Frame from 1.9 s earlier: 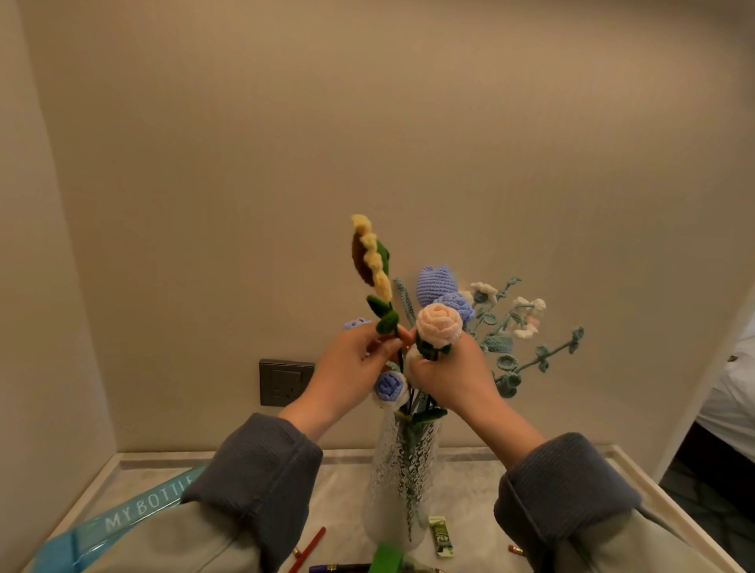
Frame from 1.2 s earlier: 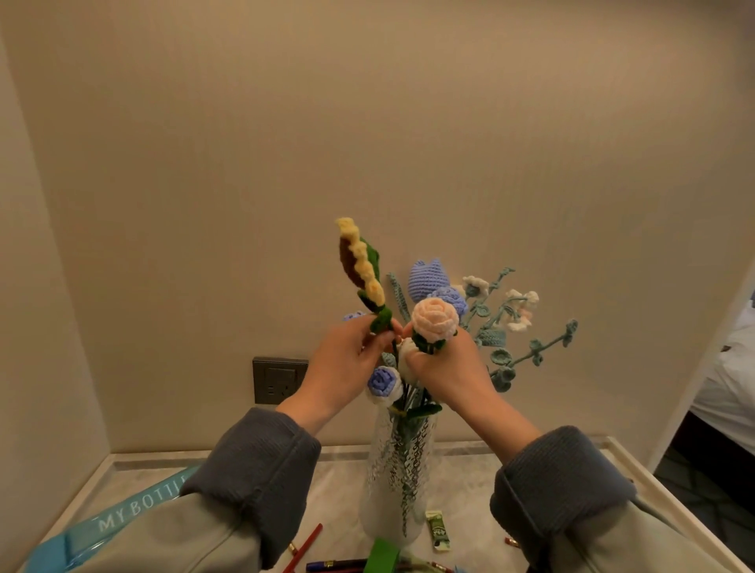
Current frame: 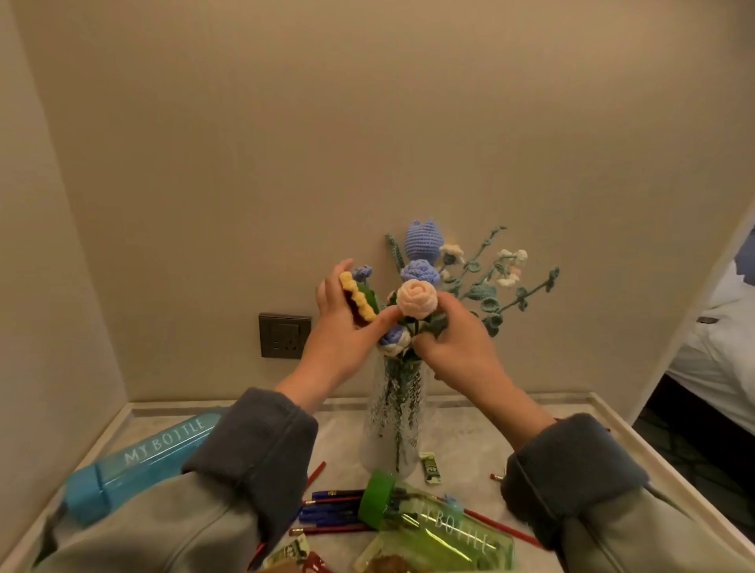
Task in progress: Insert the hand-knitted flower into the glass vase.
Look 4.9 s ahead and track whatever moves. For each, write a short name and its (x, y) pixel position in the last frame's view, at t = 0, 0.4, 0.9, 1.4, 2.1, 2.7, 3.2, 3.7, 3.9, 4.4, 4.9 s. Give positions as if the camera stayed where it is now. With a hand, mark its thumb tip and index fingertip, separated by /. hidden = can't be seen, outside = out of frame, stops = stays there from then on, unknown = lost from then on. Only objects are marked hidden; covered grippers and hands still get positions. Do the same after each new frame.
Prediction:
knitted yellow sunflower: (359, 298) (360, 301) (360, 301) (583, 265) (701, 290) (667, 296) (644, 306) (616, 297) (610, 287) (612, 268) (606, 272)
glass vase with knitted flowers: (395, 416) (395, 416) (401, 418) (566, 394) (681, 387) (643, 380) (657, 412) (630, 417) (625, 413) (616, 401) (619, 385)
red pencil: hidden (592, 447) (592, 447) (592, 447) (592, 447) (609, 482) (585, 482) stops
red pencil: hidden (566, 420) (566, 420) (566, 420) (566, 420) (589, 483) (558, 479) stops
left hand: (401, 309)/(358, 257) (402, 381)/(330, 315) (363, 398)/(370, 356) (516, 357)/(541, 328) (586, 390)/(590, 377) (591, 445)/(584, 451) (613, 408)/(597, 388) (596, 402)/(594, 385) (598, 388)/(592, 369) (606, 387)/(601, 356) (620, 395)/(620, 392)
right hand: (414, 334)/(413, 297) (406, 404)/(432, 371) (386, 391)/(416, 349) (560, 367)/(575, 315) (671, 367)/(691, 330) (640, 365)/(654, 333) (635, 379)/(664, 347) (623, 378)/(650, 353) (622, 376)/(645, 353) (609, 361)/(652, 343) (638, 391)/(641, 375)

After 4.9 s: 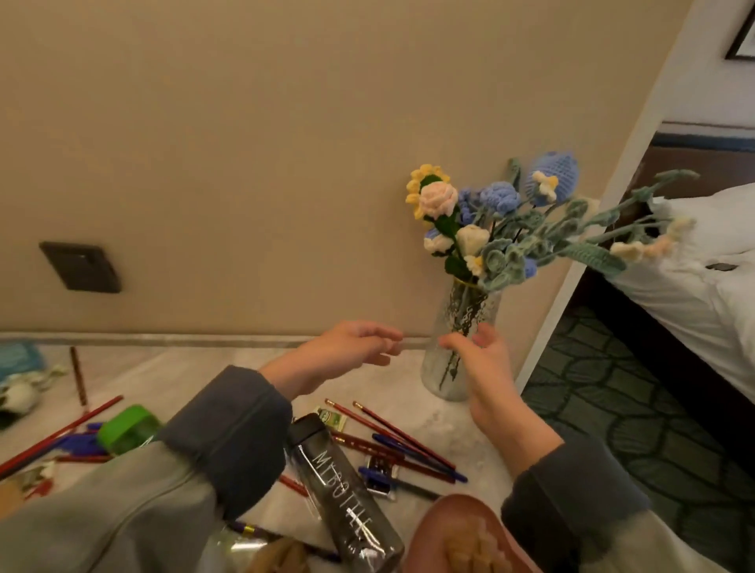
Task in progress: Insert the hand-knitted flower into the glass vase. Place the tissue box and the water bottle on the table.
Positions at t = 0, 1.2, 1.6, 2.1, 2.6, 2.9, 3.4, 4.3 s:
cream "I'M HERE" tissue box: hidden outside outside (127, 445) (254, 367) (323, 330) (351, 346) (355, 349)
left hand: (391, 341)/(406, 338) outside/(112, 510) outside/(87, 508) outside/(84, 360) (190, 411)/(211, 273) (274, 363)/(280, 267) (311, 363)/(315, 322) (316, 360)/(319, 320)
right hand: (437, 338)/(470, 321) outside/(154, 512) outside/(119, 505) (76, 532)/(159, 365) (215, 343)/(239, 322) (284, 328)/(298, 296) (349, 369)/(344, 342) (349, 368)/(336, 333)

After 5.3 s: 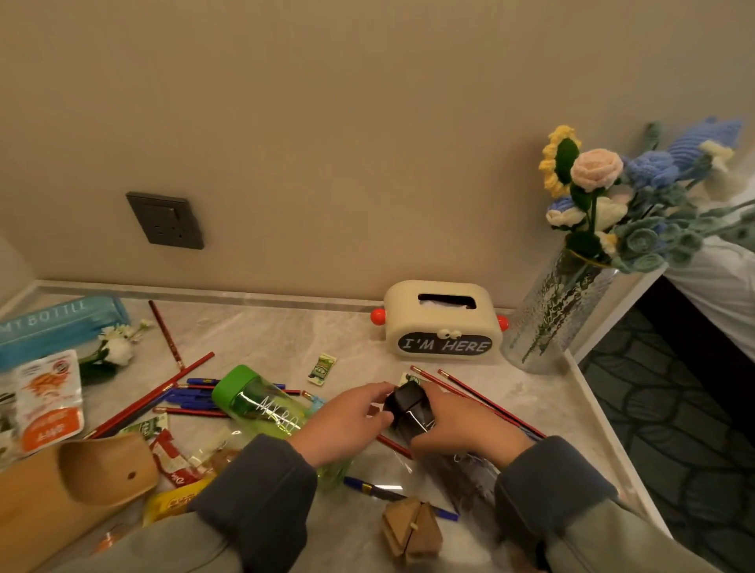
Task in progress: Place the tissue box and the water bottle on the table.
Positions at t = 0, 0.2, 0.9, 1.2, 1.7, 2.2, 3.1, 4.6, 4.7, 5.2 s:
gray water bottle with black cap: (446, 455) (436, 422) (328, 267) (339, 279) (353, 276) (345, 280) stops
green water bottle: (277, 416) (277, 416) (277, 416) (277, 416) (277, 416) (277, 416) (281, 379) (314, 273) (312, 274) (300, 276)
left hand: (393, 411)/(400, 380) (384, 377)/(380, 346) (345, 295)/(323, 233) (345, 301)/(341, 270) (351, 300)/(344, 264) (308, 317)/(305, 291) (256, 337)/(181, 291) (321, 287)/(308, 239) (320, 291)/(298, 238) (210, 311)/(185, 274)
right hand: (409, 448)/(412, 392) (390, 399)/(394, 349) (317, 225)/(339, 205) (326, 264)/(346, 238) (345, 273)/(365, 239) (324, 340)/(337, 312) (266, 391)/(285, 344) (308, 245)/(304, 225) (306, 244)/(302, 224) (213, 272)/(197, 258)

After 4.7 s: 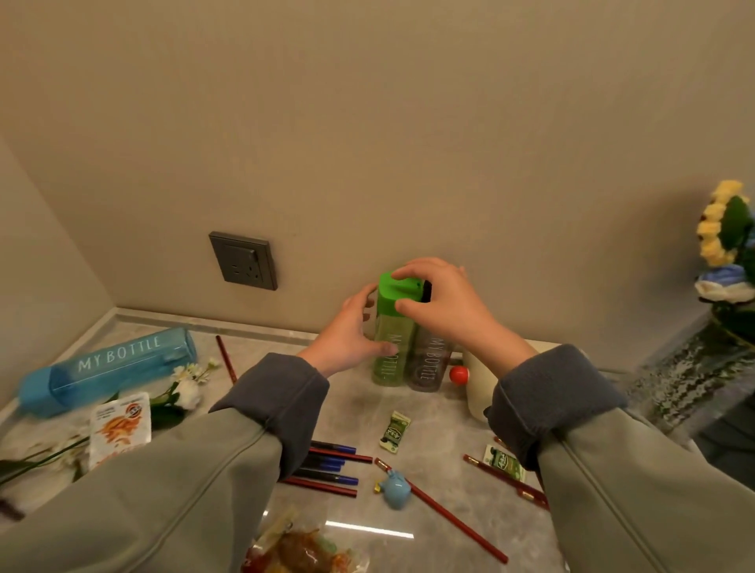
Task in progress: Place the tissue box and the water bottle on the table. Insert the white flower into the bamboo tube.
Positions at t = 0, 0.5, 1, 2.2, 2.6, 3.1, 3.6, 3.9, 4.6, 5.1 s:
blue water bottle: (110, 370) (110, 370) (110, 370) (115, 311) (222, 319) (326, 327) (348, 326) (354, 323) stops
left hand: (402, 349)/(377, 285) (296, 379)/(268, 330) (103, 423)/(62, 378) (84, 298)/(19, 262) (211, 293)/(180, 256) (335, 336)/(326, 277) (351, 333)/(344, 289) (356, 328)/(348, 285) (199, 354)/(204, 314) (76, 442)/(94, 406)
right hand: (395, 300)/(389, 275) (306, 340)/(290, 323) (121, 390)/(110, 365) (111, 353)/(139, 301) (203, 346)/(237, 285) (320, 315)/(313, 259) (343, 312)/(339, 265) (351, 312)/(346, 259) (232, 337)/(230, 289) (151, 410)/(176, 356)

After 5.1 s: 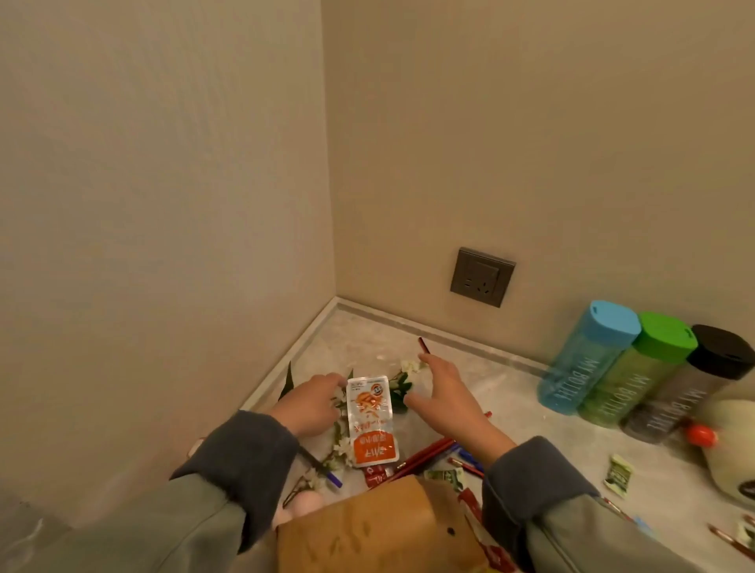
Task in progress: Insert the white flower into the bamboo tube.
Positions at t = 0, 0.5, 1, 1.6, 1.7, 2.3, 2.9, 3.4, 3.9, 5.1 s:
knitted white rose: (403, 390) (423, 369) (546, 331) outside outside hidden hidden hidden hidden outside
sprig of small white flowers: (344, 413) (383, 345) (487, 320) (506, 399) stops
left hand: (347, 406)/(351, 379) (361, 360)/(369, 335) (473, 350)/(480, 314) (683, 453)/(688, 444) outside outside outside outside outside outside
right hand: (406, 394)/(418, 351) (428, 361)/(441, 333) (471, 333)/(464, 337) (738, 421)/(715, 433) outside outside unknown

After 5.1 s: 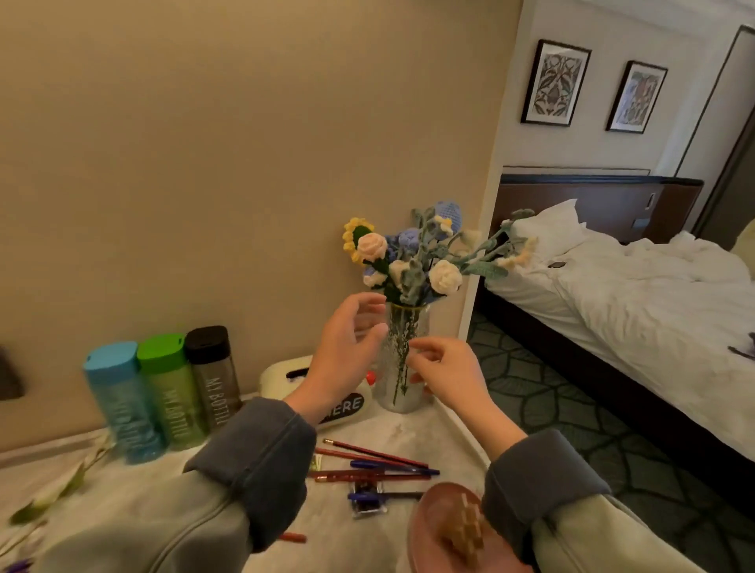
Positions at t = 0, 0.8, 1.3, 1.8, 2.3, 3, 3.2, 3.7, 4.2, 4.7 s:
sprig of small white flowers: (65, 487) (65, 487) (65, 487) (65, 487) (65, 487) (30, 470) outside outside outside outside
pink plate: (460, 534) (463, 554) (432, 533) (269, 487) outside outside outside outside outside hidden
interlocking wooden block puzzle: (464, 528) (464, 523) (436, 492) (249, 424) (64, 465) (47, 451) (46, 448) (59, 444) (10, 454) outside
left hand: (385, 323)/(386, 297) (444, 534)/(444, 512) (408, 512)/(415, 499) (212, 482)/(220, 465) (95, 548)/(108, 537) (21, 487)/(27, 482) outside outside outside outside
right hand: (410, 354)/(407, 342) (440, 546)/(461, 486) (418, 501)/(430, 470) (247, 419)/(245, 399) (55, 454)/(65, 443) (46, 442)/(59, 427) (33, 460)/(53, 440) (65, 445)/(81, 426) (17, 452)/(27, 424) outside

